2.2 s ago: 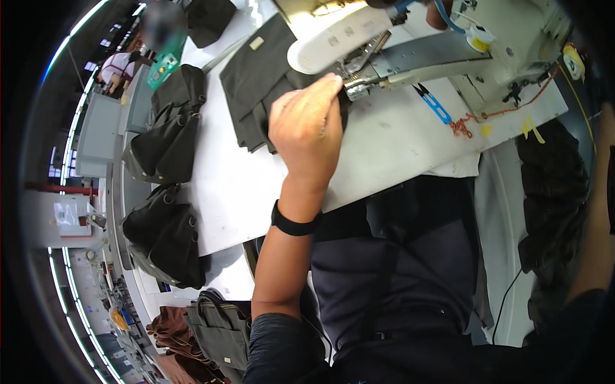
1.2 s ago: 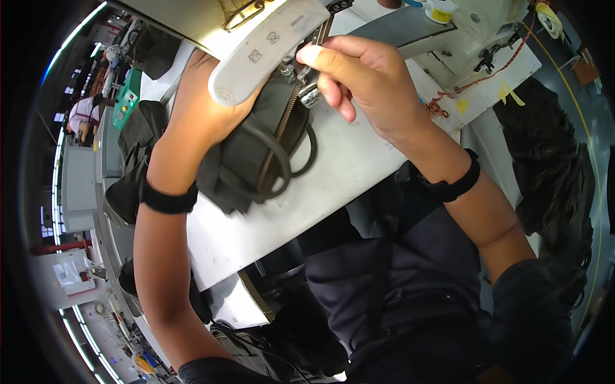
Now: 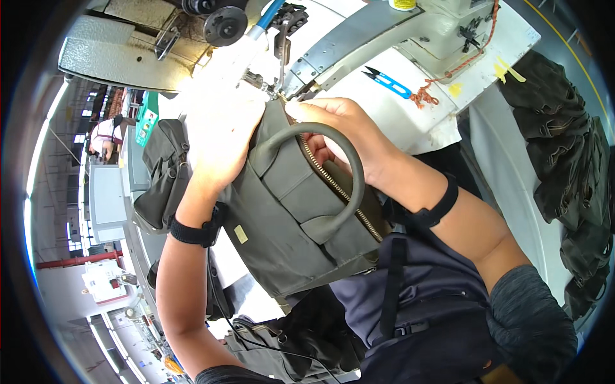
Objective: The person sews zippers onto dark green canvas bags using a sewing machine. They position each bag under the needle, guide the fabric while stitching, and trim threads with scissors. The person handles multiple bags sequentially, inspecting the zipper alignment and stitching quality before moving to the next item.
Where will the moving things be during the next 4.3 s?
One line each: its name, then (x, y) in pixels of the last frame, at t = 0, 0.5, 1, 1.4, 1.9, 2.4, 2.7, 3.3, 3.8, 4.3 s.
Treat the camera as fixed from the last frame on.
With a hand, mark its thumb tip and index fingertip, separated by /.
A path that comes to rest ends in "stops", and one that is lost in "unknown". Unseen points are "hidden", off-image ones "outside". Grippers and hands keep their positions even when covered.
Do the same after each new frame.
dark green canvas bag with zipper: (293, 206) (293, 207) (299, 207) (299, 207) (297, 203) (293, 204) (294, 203) (300, 203) (298, 203) (307, 205)
left hand: (248, 120)/(255, 105) (257, 115)/(261, 109) (274, 113)/(275, 116) (280, 118)/(283, 110) (271, 106)/(277, 107) (269, 102)/(272, 104) (267, 106)/(270, 107) (266, 104)/(273, 106) (266, 104)/(272, 106) (263, 101)/(264, 97)
right hand: (299, 105)/(292, 130) (287, 117)/(292, 140) (293, 123)/(298, 134) (307, 132)/(296, 129) (301, 124)/(295, 125) (310, 134)/(314, 149) (317, 149)/(332, 171) (320, 157)/(336, 168) (316, 157)/(331, 165) (319, 157)/(335, 157)

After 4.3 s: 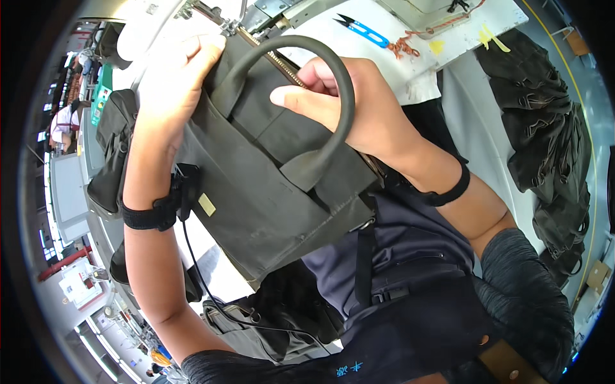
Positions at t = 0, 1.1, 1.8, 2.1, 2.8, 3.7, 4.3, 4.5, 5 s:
dark green canvas bag with zipper: (269, 163) (258, 157) (253, 151) (252, 150) (267, 147) (252, 144) (221, 135) (261, 137) (242, 125)
left hand: (220, 45)/(220, 44) (221, 39)/(229, 47) (224, 40)/(226, 24) (223, 26)/(235, 18) (333, 195)/(297, 180) (313, 170)/(319, 173) (320, 130)/(334, 81) (268, 159)/(251, 130) (347, 189)/(287, 122)
right hand: (283, 104)/(302, 105) (280, 102)/(285, 105) (278, 80)/(286, 97) (279, 66)/(296, 87) (341, 137)/(349, 146) (325, 153)/(330, 177) (322, 152)/(343, 177) (323, 154)/(344, 179) (331, 155)/(357, 186)

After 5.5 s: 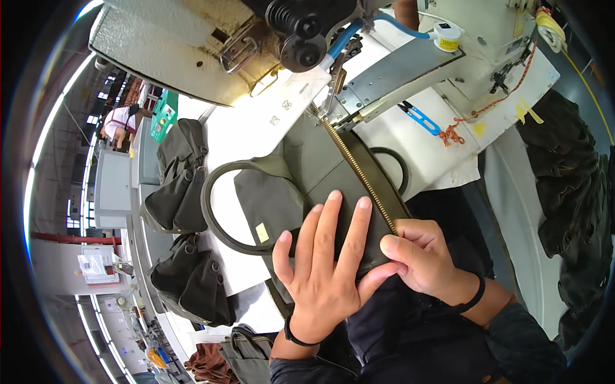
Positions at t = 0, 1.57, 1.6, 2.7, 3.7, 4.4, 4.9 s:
dark green canvas bag with zipper: (312, 192) (280, 170) (281, 168) (269, 147) (265, 153) (264, 157) (262, 151)
left hand: (399, 262)/(353, 204) (357, 187)/(328, 148) (356, 185)/(327, 146) (335, 162)/(315, 134) (317, 141)/(316, 133) (314, 137)/(313, 130) (312, 135)/(312, 128)
right hand: (384, 239)/(401, 264) (347, 167)/(364, 191) (345, 165)/(363, 189) (342, 125)/(341, 149) (329, 127)/(327, 141) (328, 105)/(326, 115) (324, 107)/(325, 114)

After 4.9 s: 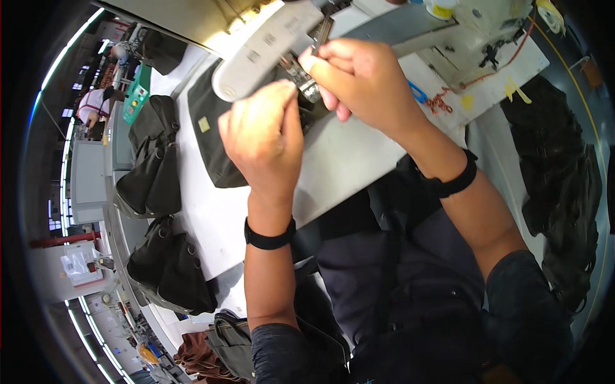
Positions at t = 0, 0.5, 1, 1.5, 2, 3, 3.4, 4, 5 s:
left hand: (291, 97)/(292, 88) (216, 167)/(209, 148) (242, 221)/(216, 202) (244, 220)/(217, 202) unknown
right hand: (307, 63)/(306, 74) (362, 94)/(348, 92) (443, 175)/(442, 164) (444, 170)/(445, 166) (442, 169)/(443, 165) (443, 171)/(445, 167) (443, 170)/(444, 167) (444, 170)/(445, 167) (441, 167)/(440, 162)

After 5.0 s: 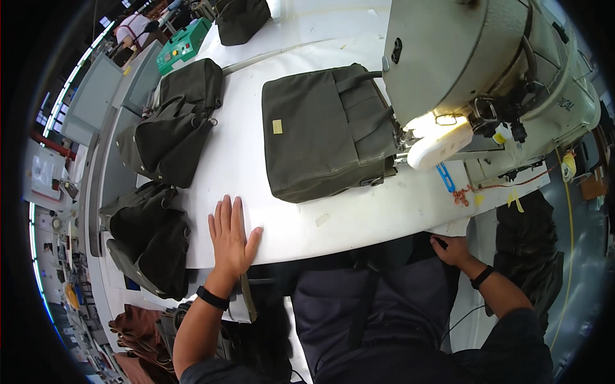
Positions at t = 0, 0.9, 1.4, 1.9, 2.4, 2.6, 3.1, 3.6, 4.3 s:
right hand: (433, 241)/(434, 237) (426, 240)/(428, 235) (424, 242)/(422, 230) (418, 242)/(416, 228) (433, 241)/(432, 234) (431, 242)/(430, 238) (433, 233)/(433, 230) (439, 242)/(440, 237) (581, 225)/(586, 210)

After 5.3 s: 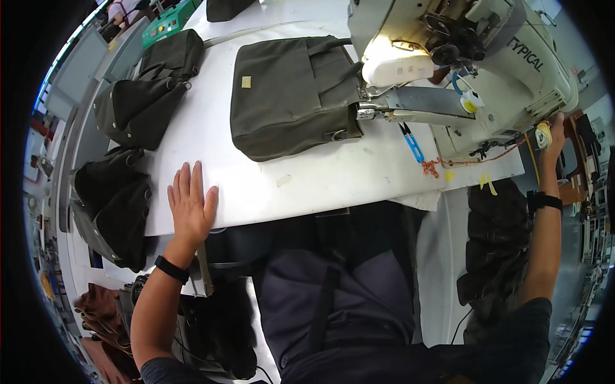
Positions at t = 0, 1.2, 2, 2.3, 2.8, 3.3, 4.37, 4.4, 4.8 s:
dark green canvas bag with zipper: (293, 96) hidden (285, 93) (282, 96) (284, 93) (284, 88) (246, 99) stops
blue thread snips on an orange cord: (412, 143) (412, 143) (412, 143) (412, 143) (411, 142) (410, 141) (407, 132) (408, 132) (337, 153)
left hand: (211, 192)/(196, 165) (333, 104)/(325, 78) (340, 97)/(350, 91) (341, 97)/(354, 87) (348, 100)/(355, 95) (340, 107)/(356, 97) (279, 137)/(290, 129) (278, 138)/(290, 130) (273, 142)/(283, 136)
right hand: (565, 110)/(561, 109) (564, 108)/(556, 106) (402, 82)/(383, 82) (412, 135)/(408, 127) (408, 143)/(409, 138) (405, 140)/(406, 134) (407, 138)/(410, 129) (406, 138)/(408, 129) (326, 155)/(326, 153)

